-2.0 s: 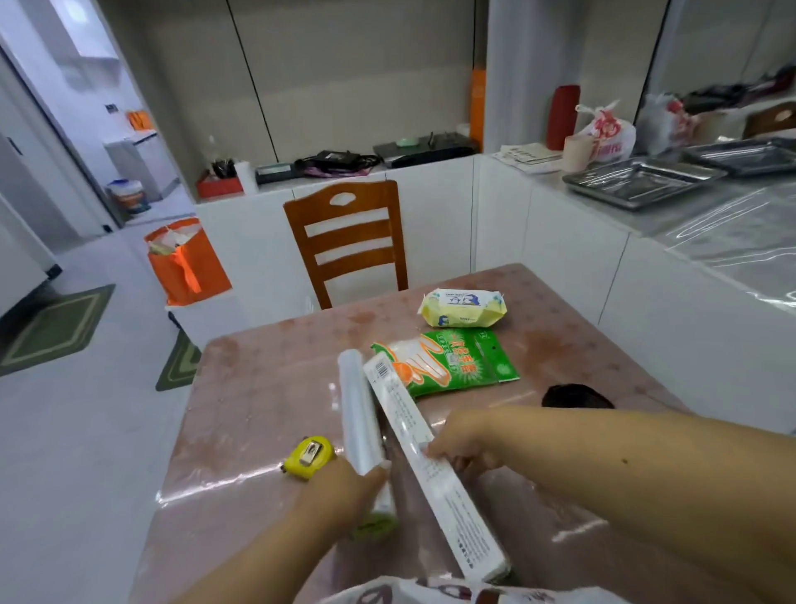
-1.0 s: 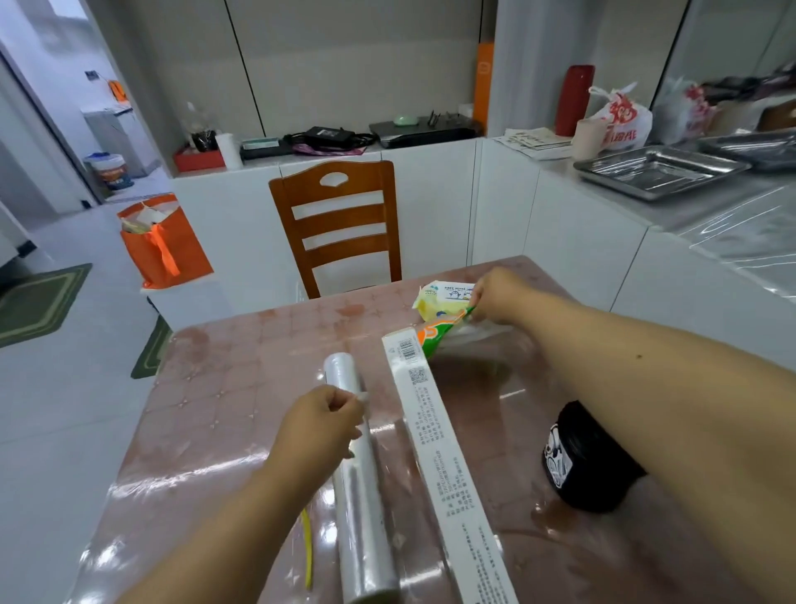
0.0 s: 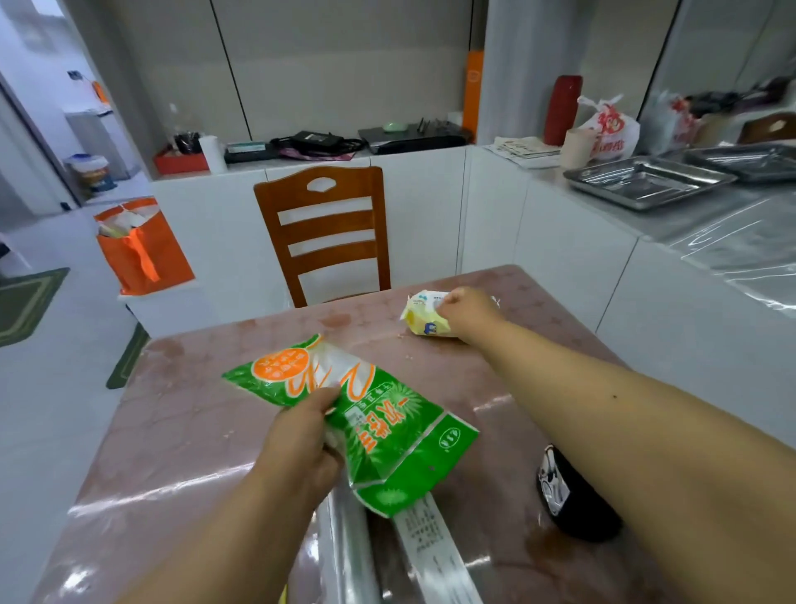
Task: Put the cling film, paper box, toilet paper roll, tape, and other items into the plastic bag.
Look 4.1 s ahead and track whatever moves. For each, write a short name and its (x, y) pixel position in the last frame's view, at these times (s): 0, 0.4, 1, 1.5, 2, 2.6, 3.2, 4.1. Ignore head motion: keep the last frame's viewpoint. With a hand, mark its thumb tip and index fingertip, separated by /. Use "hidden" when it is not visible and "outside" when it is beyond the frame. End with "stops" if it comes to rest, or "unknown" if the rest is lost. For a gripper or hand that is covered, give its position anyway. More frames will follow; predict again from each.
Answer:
green disposable glove packet: (363, 413) (384, 440) (365, 474) outside (366, 579) outside hidden hidden
yellow and white baby wipes pack: (435, 314) (448, 314) (429, 309) (319, 447) (306, 437) (473, 330) outside outside
left hand: (347, 387)/(353, 380) (372, 400)/(381, 395) (332, 411)/(355, 415) (289, 468)/(334, 425) (284, 429)/(308, 412) (134, 491)/(172, 550) unknown
right hand: (436, 310)/(437, 312) (482, 319)/(484, 320) (442, 241)/(441, 223) (343, 311)/(339, 300) (389, 354)/(410, 383) (477, 336)/(464, 333) unknown

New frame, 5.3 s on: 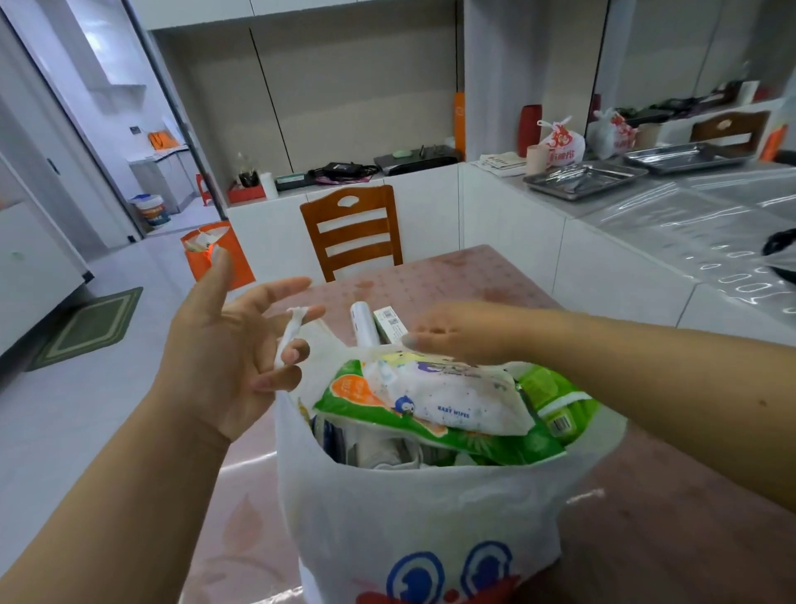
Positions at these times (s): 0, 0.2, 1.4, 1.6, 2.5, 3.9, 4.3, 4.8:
yellow tape measure: hidden hidden hidden hidden (339, 364) (338, 256) (321, 252) (352, 320)
black garbage bag roll: (493, 328) (493, 328) (493, 328) (493, 328) (436, 310) (407, 348) (452, 415) (479, 426)
white plastic bag with cartoon face: (429, 492) (432, 485) (421, 459) stops
left hand: (226, 251)/(315, 284) (223, 251)/(313, 285) (232, 246)/(268, 295) (273, 254)/(290, 292) (345, 369)/(339, 344) (340, 226)/(366, 246) (321, 222)/(345, 239) (363, 287)/(369, 299)
right hand: (393, 339)/(412, 357) (538, 354)/(570, 341) (461, 234)/(485, 260) (446, 245)/(466, 266) (433, 317)/(430, 296) (393, 360)/(368, 297) (368, 421)/(332, 330) (419, 396)/(435, 366)

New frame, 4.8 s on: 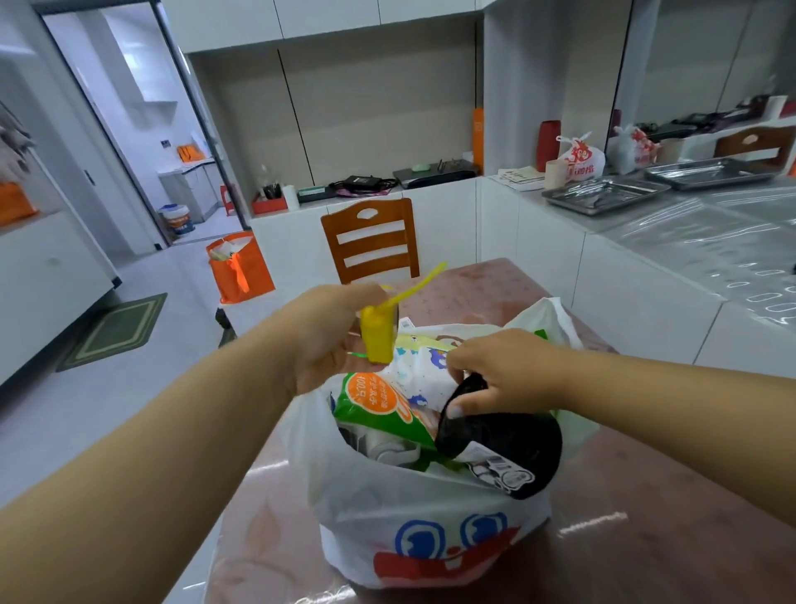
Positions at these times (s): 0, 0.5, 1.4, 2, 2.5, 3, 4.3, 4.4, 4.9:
yellow tape measure: (378, 331) (396, 388) (392, 380) (384, 387) (384, 387) hidden (388, 415) (360, 398) hidden
black garbage bag roll: (501, 438) (500, 448) (485, 369) (409, 309) (401, 309) (320, 384) (329, 399) stops
left hand: (390, 300)/(395, 311) (394, 415)/(407, 359) (415, 398)/(416, 314) (395, 290)/(386, 287) (340, 283)/(311, 274) (250, 297)/(269, 303) (265, 268)/(315, 319) (250, 260)/(308, 309) (253, 262)/(306, 308)
right hand: (441, 407)/(457, 378) (439, 390)/(458, 381) (437, 278)/(487, 302) (477, 231)/(453, 268) (397, 296)/(400, 285) (313, 332)/(320, 311) (368, 436)/(363, 379) (339, 420)/(343, 361) (382, 315)/(382, 359)

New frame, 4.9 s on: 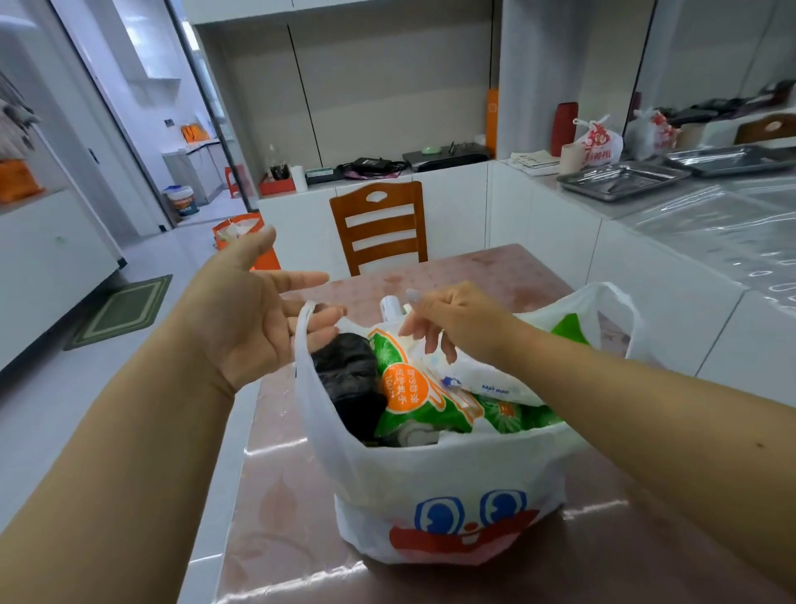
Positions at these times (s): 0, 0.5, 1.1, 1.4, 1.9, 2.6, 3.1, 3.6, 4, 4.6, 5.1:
cling film roll: (391, 308) (391, 308) (391, 308) (403, 306) (399, 259) (438, 111) (442, 193) (496, 358) (515, 403) (534, 397) (529, 400)
long white paper box: hidden (422, 305) (439, 345) (445, 351) (440, 310) (437, 193) (417, 144) (435, 308) (447, 338) (459, 339) (479, 350)
white plastic bag with cartoon face: (454, 455) (467, 445) (467, 445) (467, 445) (467, 445) (467, 445) (447, 451) (447, 446) (449, 443) (456, 451) (459, 452)
left hand: (281, 232)/(333, 281) (311, 237)/(318, 274) (384, 311)/(402, 349) (383, 314)/(414, 343) (375, 278)/(409, 301) (348, 219)/(356, 257) (342, 321)/(321, 285) (235, 236)/(300, 272) (258, 258)/(296, 272) (412, 283)/(393, 299) (423, 403)/(411, 311)
right hand: (408, 291)/(406, 336) (412, 223)/(430, 240) (407, 311)/(430, 324) (394, 333)/(440, 320) (396, 292)/(419, 288) (439, 145)/(422, 158) (422, 279)/(419, 177) (455, 385)/(415, 296) (483, 413)/(421, 309) (480, 420)/(426, 315) (512, 280)/(543, 276)

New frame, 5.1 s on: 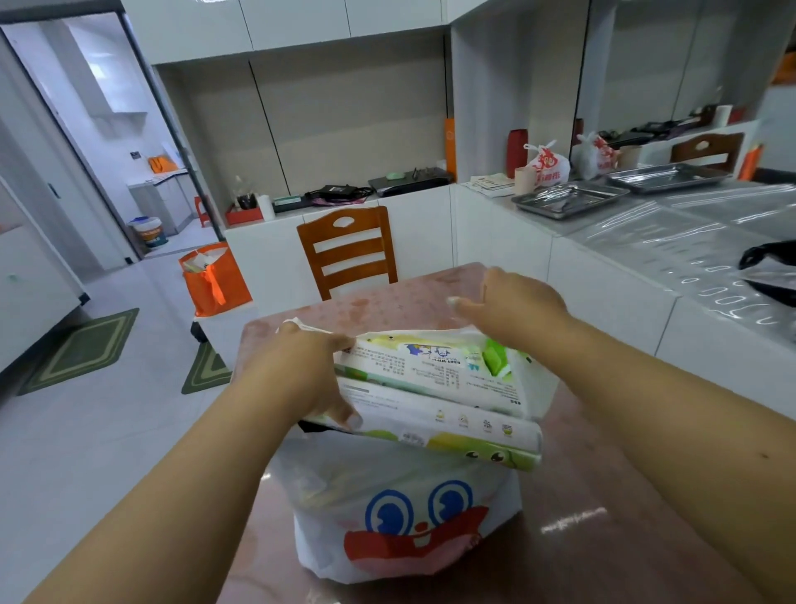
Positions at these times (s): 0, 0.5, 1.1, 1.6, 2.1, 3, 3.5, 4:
green disposable glove packet: (381, 421) (381, 421) (381, 421) (381, 421) (374, 366) hidden hidden hidden
black garbage bag roll: (312, 416) (312, 416) (312, 416) (312, 416) (306, 370) hidden hidden hidden
cling film roll: (417, 421) (420, 424) (413, 379) (397, 378) (387, 319) (396, 338) (400, 339) (398, 346)
long white paper box: (417, 372) (420, 369) (388, 346) (359, 344) (341, 290) (380, 308) (404, 311) (401, 314)
white plastic bag with cartoon face: (404, 473) (407, 476) (407, 468) (403, 468) (396, 410) (394, 397) (398, 377) (399, 382)
left hand: (366, 427)/(358, 338) (372, 441)/(358, 340) (361, 403)/(342, 333) (361, 401)/(318, 327) (252, 208)/(258, 218) (280, 225)/(271, 225) (315, 251)/(315, 257) (311, 242)/(296, 250)
right hand: (448, 304)/(479, 298) (525, 359)/(512, 360) (476, 318)/(472, 314) (483, 241)/(473, 255) (486, 161)/(478, 181) (487, 181)/(485, 204) (469, 226)/(472, 241) (457, 232)/(471, 243)

